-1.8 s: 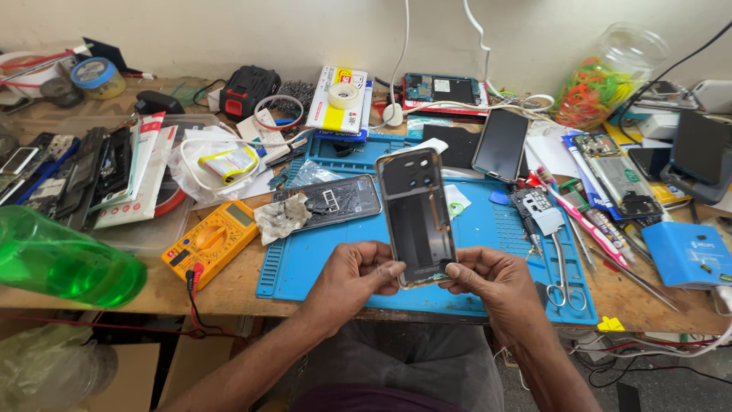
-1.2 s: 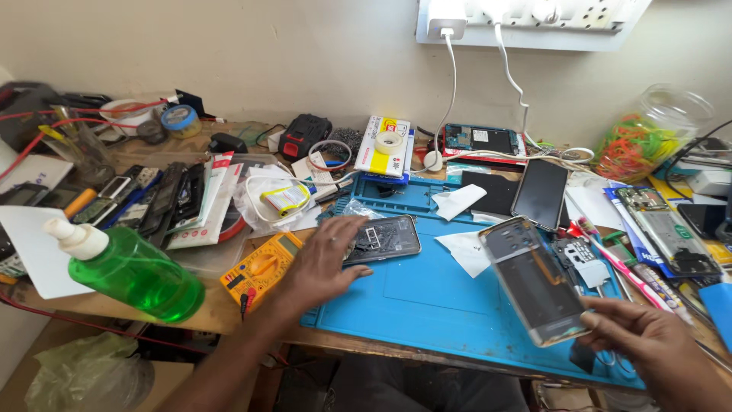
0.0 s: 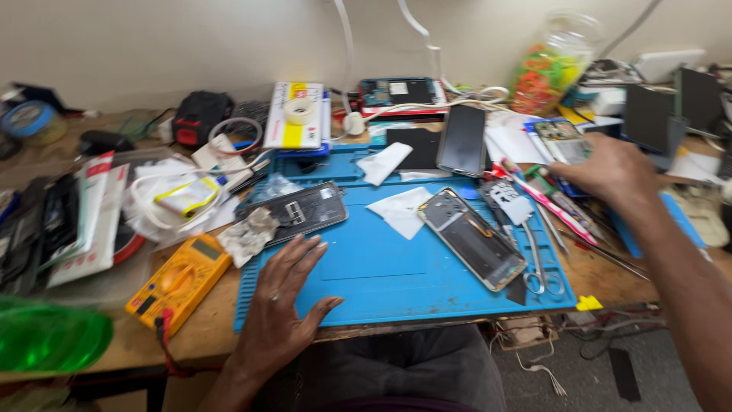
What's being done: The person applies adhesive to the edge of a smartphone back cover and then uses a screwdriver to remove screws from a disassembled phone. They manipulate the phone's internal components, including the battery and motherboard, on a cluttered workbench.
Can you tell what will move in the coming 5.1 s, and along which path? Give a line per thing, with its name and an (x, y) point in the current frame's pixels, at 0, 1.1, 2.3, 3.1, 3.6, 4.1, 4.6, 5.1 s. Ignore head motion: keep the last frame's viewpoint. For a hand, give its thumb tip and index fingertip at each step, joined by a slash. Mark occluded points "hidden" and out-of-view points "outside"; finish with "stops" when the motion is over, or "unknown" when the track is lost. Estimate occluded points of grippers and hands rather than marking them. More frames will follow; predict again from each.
gold-rimmed phone back cover: (472, 239) (472, 239) (472, 239) (427, 303) (414, 331) (409, 322) (401, 317) (399, 329)
opened phone body on a flat blue box: (572, 154) (371, 274) (390, 267) stops
left hand: (338, 302)/(321, 245) (343, 318)/(343, 278) (351, 289)/(342, 234) (365, 288)/(373, 280) (351, 335)/(359, 318) (335, 326)/(342, 315) (326, 323)/(333, 311) (320, 330)/(341, 311)
right hand: (552, 172)/(586, 151) (409, 309)/(396, 257) (488, 286)/(502, 204) (477, 366)/(446, 274) (411, 317)/(411, 309) (399, 297)/(403, 293) (390, 289)/(391, 288) (394, 277)/(385, 267)

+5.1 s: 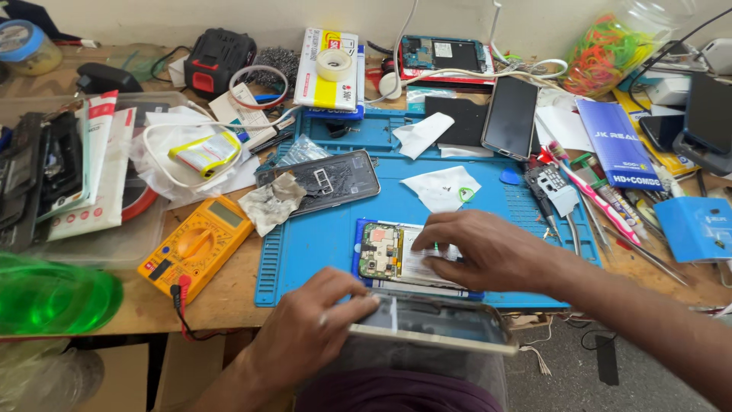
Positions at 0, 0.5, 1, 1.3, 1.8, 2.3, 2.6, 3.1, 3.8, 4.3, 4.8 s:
gold-rimmed phone back cover: (432, 323) (415, 357) (433, 278) (434, 281) (442, 257) (444, 265) (442, 270) (442, 265) (439, 290) (439, 281) (441, 264)
opened phone body on a flat blue box: (419, 256) (417, 256) (427, 219) (420, 214) stops
left hand: (348, 318)/(373, 300) (342, 367)/(355, 347) (358, 277)/(386, 255) (361, 275)/(387, 256) (376, 265)/(395, 245) (366, 279)/(397, 232) (370, 286)/(398, 235) (372, 277)/(398, 247) (368, 280)/(393, 258) (370, 273)/(391, 249) (367, 270)/(389, 244)
right hand: (430, 268)/(419, 255) (440, 294)/(408, 225) (449, 245)/(444, 233) (436, 270)/(429, 255) (431, 237)/(437, 238) (425, 230)/(436, 232) (430, 232)/(436, 233) (433, 237)/(433, 233) (438, 241)/(431, 234) (430, 257)/(431, 252) (420, 232)/(437, 237)

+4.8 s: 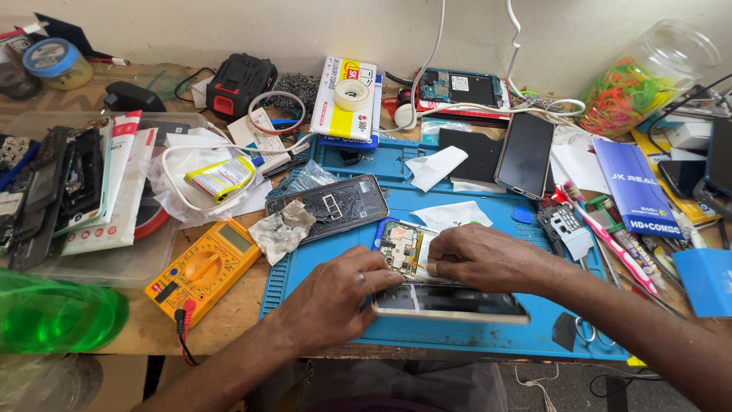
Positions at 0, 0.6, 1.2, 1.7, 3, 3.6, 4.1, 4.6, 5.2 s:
gold-rimmed phone back cover: (448, 303) (447, 310) (451, 309) (450, 309) (451, 315) (446, 318) (452, 308) (451, 308) (446, 310)
left hand: (373, 308)/(396, 282) (373, 331)/(404, 272) (372, 328)/(405, 275) (370, 327)/(407, 270) (373, 335)/(406, 274) (389, 344)/(403, 270) (378, 309)/(401, 290) (377, 328)/(402, 298) (367, 309)/(400, 280)
right hand: (428, 270)/(446, 275) (424, 273)/(433, 272) (430, 273)/(431, 273) (433, 271)/(438, 272) (423, 263)/(425, 261) (430, 289)/(428, 269) (439, 280)/(427, 271) (428, 278)/(427, 275) (430, 267)/(432, 268)

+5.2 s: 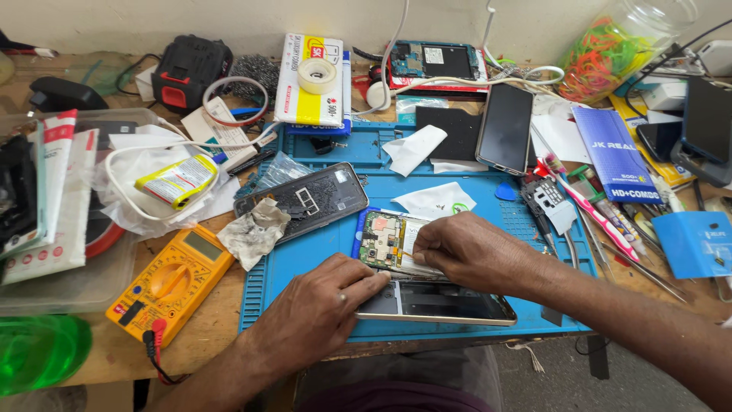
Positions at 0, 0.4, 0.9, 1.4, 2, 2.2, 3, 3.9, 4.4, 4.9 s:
gold-rimmed phone back cover: (435, 302) (439, 300) (441, 273) (445, 285) (448, 281) (448, 280) (447, 284) (450, 288) (448, 292) (443, 292)
left hand: (352, 309)/(385, 276) (361, 310)/(387, 269) (382, 301)/(393, 284) (368, 312)/(388, 276) (377, 309)/(389, 272) (377, 309)/(391, 269) (373, 315)/(398, 267) (370, 318)/(396, 267) (371, 320)/(398, 265) (371, 317)/(389, 274)
right hand: (416, 258)/(418, 257) (419, 259)/(430, 263) (421, 263)/(428, 265) (414, 264)/(433, 266) (422, 259)/(436, 261) (421, 257)/(435, 261) (416, 253)/(436, 255) (418, 250)/(436, 258) (418, 250)/(423, 253) (432, 274)/(401, 262)

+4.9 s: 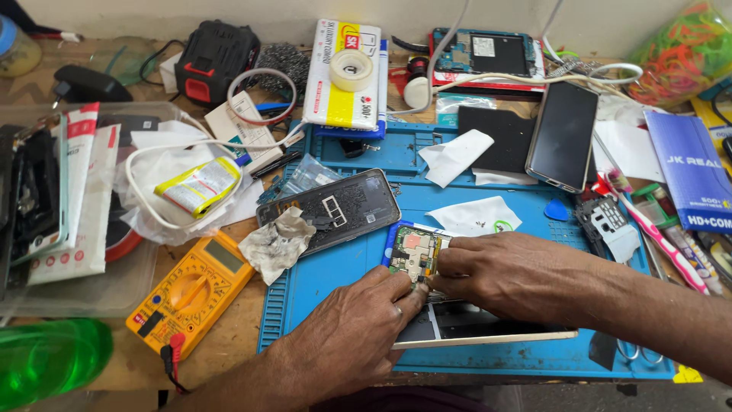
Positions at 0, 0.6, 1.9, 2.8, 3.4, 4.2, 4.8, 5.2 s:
gold-rimmed phone back cover: (480, 325) (473, 332) (454, 338) (456, 347) (480, 320) (487, 389) (465, 373) (465, 373)
black and silver motherboard cover plate: (609, 228) (609, 228) (609, 228) (609, 228) (609, 228) (607, 229) (606, 230) (680, 205)
left hand: (397, 345)/(419, 298) (393, 327)/(405, 312) (377, 328)/(407, 303) (369, 323)/(403, 300) (398, 302)/(400, 286) (401, 394)/(416, 348) (356, 350)/(365, 303) (382, 347)/(383, 306)
right hand: (468, 302)/(433, 285) (469, 300)/(435, 280) (460, 296)/(421, 282) (567, 356)/(551, 303) (536, 338)/(546, 315) (491, 203)/(487, 193) (600, 250)/(626, 227) (727, 220)/outside

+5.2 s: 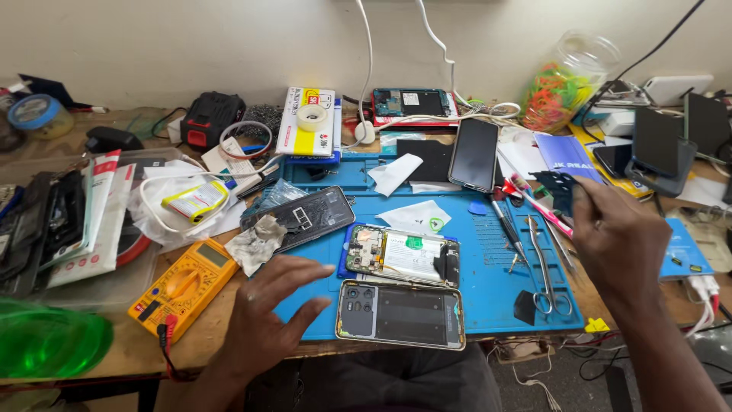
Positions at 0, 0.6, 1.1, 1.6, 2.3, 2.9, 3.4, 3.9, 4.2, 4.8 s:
black and silver motherboard cover plate: (555, 189) (419, 188) (392, 238) (380, 249) (378, 250) (379, 249) (374, 248) (383, 257) stops
left hand: (334, 299)/(332, 264) (407, 192)/(412, 190) (344, 232)/(345, 217) (344, 264)/(353, 231) (354, 268)/(361, 233) (358, 270)/(358, 235) (358, 266)/(360, 233) (362, 274)/(363, 248) (360, 275)/(363, 248) (356, 280)/(362, 248)
right hand: (576, 190)/(579, 184) (427, 192)/(424, 173) (400, 227)/(392, 217) (382, 240)/(379, 226) (378, 245)/(379, 229) (381, 243)/(382, 229) (392, 267)/(380, 248) (389, 276)/(383, 241) (385, 278)/(380, 241) (381, 285)/(371, 222)

